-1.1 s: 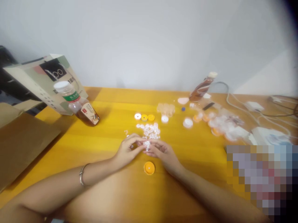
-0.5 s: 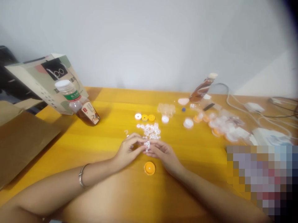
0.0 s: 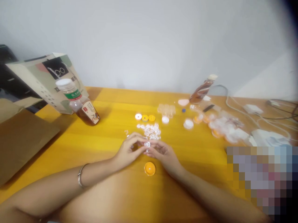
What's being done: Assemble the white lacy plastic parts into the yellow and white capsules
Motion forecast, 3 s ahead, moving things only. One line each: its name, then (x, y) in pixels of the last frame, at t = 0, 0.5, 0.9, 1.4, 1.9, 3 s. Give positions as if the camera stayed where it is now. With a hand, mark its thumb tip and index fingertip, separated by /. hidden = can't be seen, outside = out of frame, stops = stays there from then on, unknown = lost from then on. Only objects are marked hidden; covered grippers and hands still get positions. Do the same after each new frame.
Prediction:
white lacy plastic part: (148, 146) (147, 147) (147, 147) (143, 145) (150, 158) (151, 158)
yellow-orange capsule half: (150, 168) (150, 168) (150, 168) (150, 168) (151, 161) (151, 161)
left hand: (147, 147)/(148, 143) (146, 146)/(145, 139) (146, 145)/(146, 138) (141, 145)/(143, 141) (148, 161)/(153, 158) (150, 163)/(153, 162)
right hand: (148, 148)/(146, 143) (147, 149)/(145, 144) (148, 149)/(145, 144) (149, 172)/(148, 161) (145, 165)/(150, 160) (144, 164)/(151, 159)

